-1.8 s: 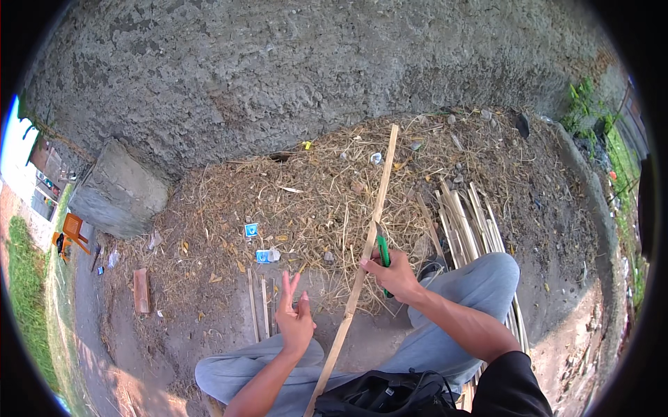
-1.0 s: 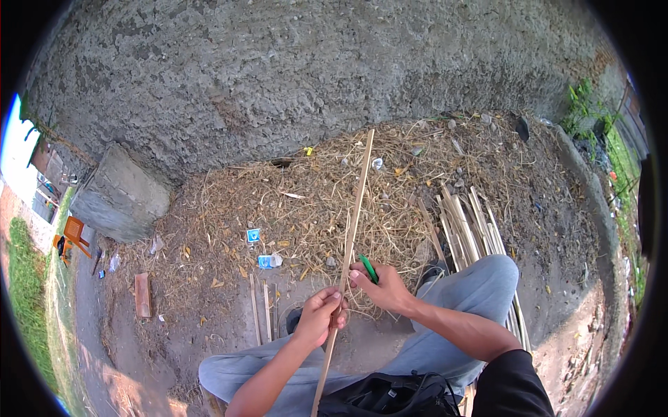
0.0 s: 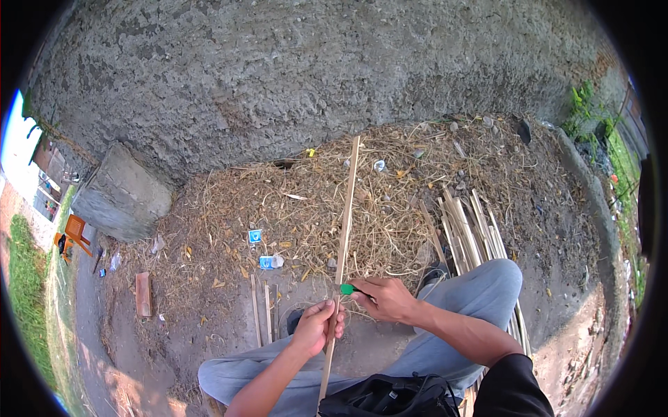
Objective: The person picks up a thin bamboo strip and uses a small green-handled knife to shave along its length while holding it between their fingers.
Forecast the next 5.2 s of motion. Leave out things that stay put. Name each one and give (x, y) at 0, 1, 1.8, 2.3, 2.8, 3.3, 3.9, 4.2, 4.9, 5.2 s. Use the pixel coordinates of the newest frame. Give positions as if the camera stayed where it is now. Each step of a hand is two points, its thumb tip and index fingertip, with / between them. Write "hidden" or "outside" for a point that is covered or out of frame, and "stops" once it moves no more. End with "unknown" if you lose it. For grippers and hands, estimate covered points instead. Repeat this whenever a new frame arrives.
long thin bamboo strip: (335, 309) (333, 310) (320, 358) (292, 383) (314, 324) (333, 308) (330, 317) (337, 336) (306, 381) (279, 387)
small green-handled knife: (350, 290) (350, 290) (377, 240) (388, 235) (352, 285) (353, 290) (350, 285) (371, 248) (370, 248) (385, 251)
left hand: (331, 302)/(340, 309) (329, 303)/(339, 312) (316, 357)/(322, 369) (278, 395)/(285, 407) (311, 321)/(319, 332) (329, 308)/(333, 321) (328, 313)/(335, 326) (335, 332)/(339, 346) (295, 391)/(299, 403) (269, 404)/(273, 416)
right hand: (357, 298)/(353, 283) (356, 297)/(355, 285) (378, 245)/(382, 241) (391, 236)/(396, 245) (355, 291)/(365, 284) (354, 298)/(359, 284) (352, 294)/(357, 282) (371, 256)/(376, 253) (371, 251)/(376, 253) (382, 250)/(391, 260)

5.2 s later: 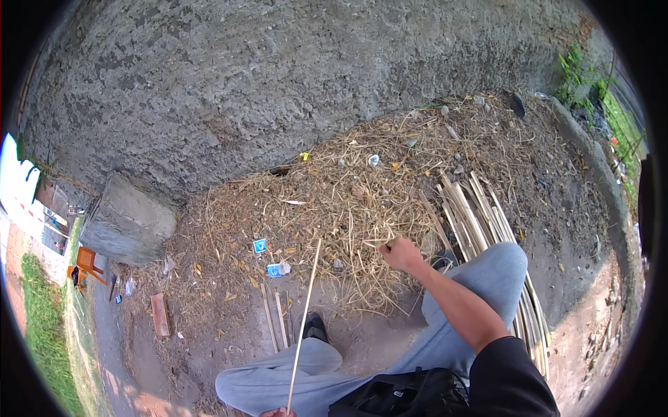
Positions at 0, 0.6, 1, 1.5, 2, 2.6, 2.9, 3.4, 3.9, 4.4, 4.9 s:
long thin bamboo strip: (291, 392) (317, 335) (336, 302) (343, 306) (351, 308) (353, 309) (353, 309) (352, 312) (357, 315) stops
small green-handled knife: (385, 246) (388, 248) (378, 264) (372, 275) (369, 277) (370, 278) (371, 278) (371, 280) (378, 266) stops
left hand: (283, 408)/outside (316, 341)/(327, 347) (335, 303)/(351, 306) (343, 306)/(361, 310) (347, 305)/(359, 308) (314, 307)/(316, 291) (307, 306)/(288, 283) (345, 306)/(336, 293) (350, 311)/(353, 303) (309, 306)/(294, 286) (321, 311)/(315, 295)
right hand: (382, 246)/(392, 255) (373, 258)/(385, 260) (369, 270)/(374, 270) (356, 286)/(363, 282) (355, 288)/(362, 288) (356, 289)/(365, 288) (357, 289)/(365, 290) (356, 289)/(364, 289) (363, 282)/(366, 286) stops

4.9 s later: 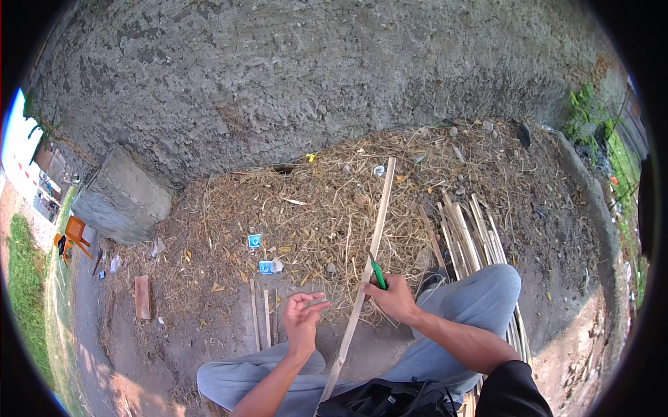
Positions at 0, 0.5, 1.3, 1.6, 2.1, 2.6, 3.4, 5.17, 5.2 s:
long thin bamboo strip: (353, 320) (337, 314) (317, 346) (321, 351) (315, 378) (292, 367) (321, 339) (291, 376) (293, 376)
small green-handled knife: (379, 275) (373, 262) (348, 290) (355, 278) (375, 252) (371, 259) (345, 302) (363, 260) (360, 265)
left hand: (316, 312)/(313, 296) (333, 308)/(347, 310) (313, 338)/(327, 349) (316, 345)/(329, 357) (311, 376)/(318, 386) (288, 363)/(296, 371) (320, 336)/(326, 347) (287, 377)/(291, 386) (289, 376)/(293, 385)
right hand: (365, 287)/(367, 294) (377, 269)/(378, 251) (351, 297)/(355, 285) (355, 291)/(360, 280) (378, 253)/(382, 254) (375, 264)/(376, 258) (350, 310)/(354, 298) (368, 264)/(366, 256) (367, 268)/(364, 257)

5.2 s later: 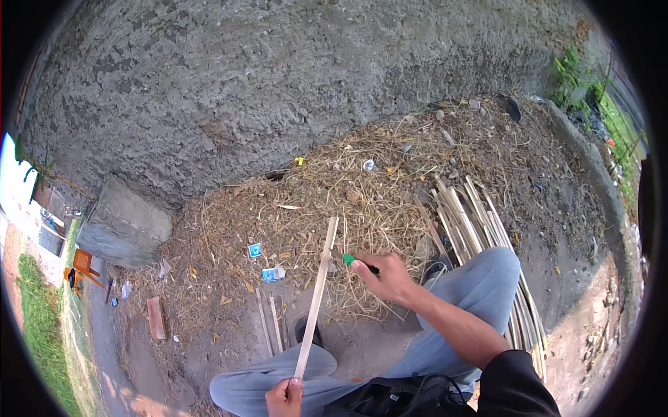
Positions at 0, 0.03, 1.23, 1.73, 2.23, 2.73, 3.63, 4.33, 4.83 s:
long thin bamboo strip: (297, 379) (299, 379) (320, 372) (314, 378) (292, 399) (303, 387) (309, 381) (330, 326) (328, 350)
small green-handled knife: (352, 261) (349, 266) (350, 294) (344, 295) (386, 232) (358, 261) (343, 298) (349, 296) (354, 275)
left hand: (293, 381)/(299, 389) (294, 380)/(300, 389) (316, 374)/(324, 379) (310, 381)/(319, 391) (289, 400)/(296, 413) (298, 385)/(305, 393) (303, 380)/(313, 390) (328, 327)/(336, 341) (326, 345)/(332, 361)
right hand: (357, 264)/(355, 256) (355, 268)/(352, 257) (356, 301)/(356, 289) (347, 301)/(351, 289) (392, 231)/(400, 245) (363, 261)/(362, 278) (349, 305)/(349, 293) (353, 304)/(353, 291) (355, 282)/(359, 272)

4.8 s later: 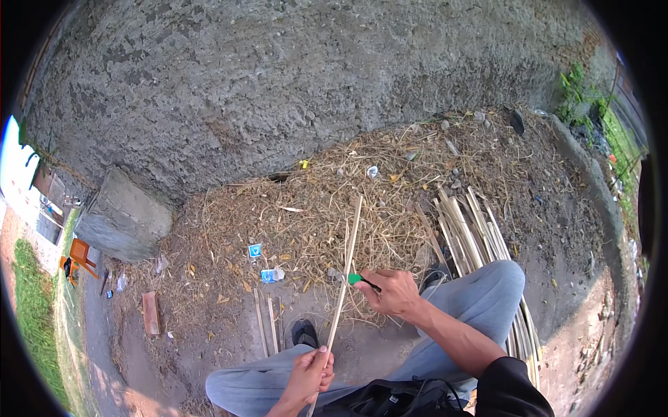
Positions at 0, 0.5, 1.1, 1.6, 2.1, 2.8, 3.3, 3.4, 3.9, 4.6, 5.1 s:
long thin bamboo strip: (328, 352) (309, 399) (315, 359) (314, 362) (300, 382) (321, 320) (341, 327) (344, 329) (345, 331) (341, 324) (347, 320)
small green-handled knife: (357, 278) (391, 240) (338, 317) (337, 311) (381, 245) (348, 298) (372, 274) (374, 273) (377, 275) (368, 286) (373, 278)
left hand: (325, 348)/(331, 363) (306, 396)/(308, 410) (309, 357)/(317, 372) (310, 359)/(318, 374) (296, 380)/(300, 392) (320, 318)/(330, 322) (337, 334)/(346, 333) (340, 336)/(349, 336) (337, 333)/(351, 337) (338, 324)/(347, 325) (328, 319)/(353, 326)
right hand: (358, 286)/(362, 276) (387, 245)/(393, 247) (343, 324)/(343, 311) (342, 317)/(346, 304) (384, 249)/(385, 251) (351, 306)/(351, 293) (364, 278)/(365, 274) (363, 279)/(365, 276) (364, 278)/(366, 281) (350, 298)/(359, 292) (353, 290)/(361, 293)

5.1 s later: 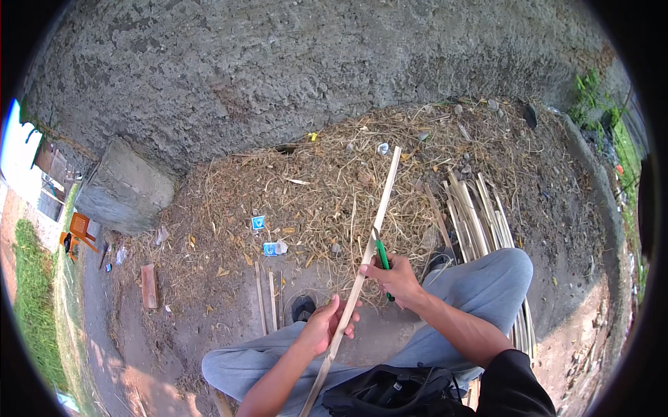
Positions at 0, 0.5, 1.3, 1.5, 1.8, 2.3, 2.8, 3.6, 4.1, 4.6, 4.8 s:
long thin bamboo strip: (353, 298) (361, 289) (390, 261) (391, 262) (390, 263) (390, 262) (351, 272) (340, 259) (342, 249) (353, 274) (346, 283)
small green-handled knife: (383, 255) (391, 249) (425, 225) (426, 226) (426, 227) (426, 227) (367, 264) (349, 293) (348, 295) (368, 251) (367, 250)
left hand: (333, 296)/(358, 305) (339, 299)/(358, 309) (344, 314)/(351, 311) (350, 325)/(351, 323) (339, 307)/(344, 310) (369, 326)/(358, 306) (343, 305)/(349, 300) (333, 300)/(343, 305) (330, 303)/(342, 308) (337, 318)/(349, 321) (327, 331)/(339, 333)
right hand: (362, 268)/(370, 271) (371, 257)/(378, 261) (407, 223)/(411, 227) (409, 222)/(413, 227) (408, 223)/(412, 228) (407, 223)/(412, 230) (373, 271)/(375, 249) (356, 300)/(358, 291) (353, 304)/(358, 295) (371, 258)/(378, 252) (368, 258)/(375, 252)

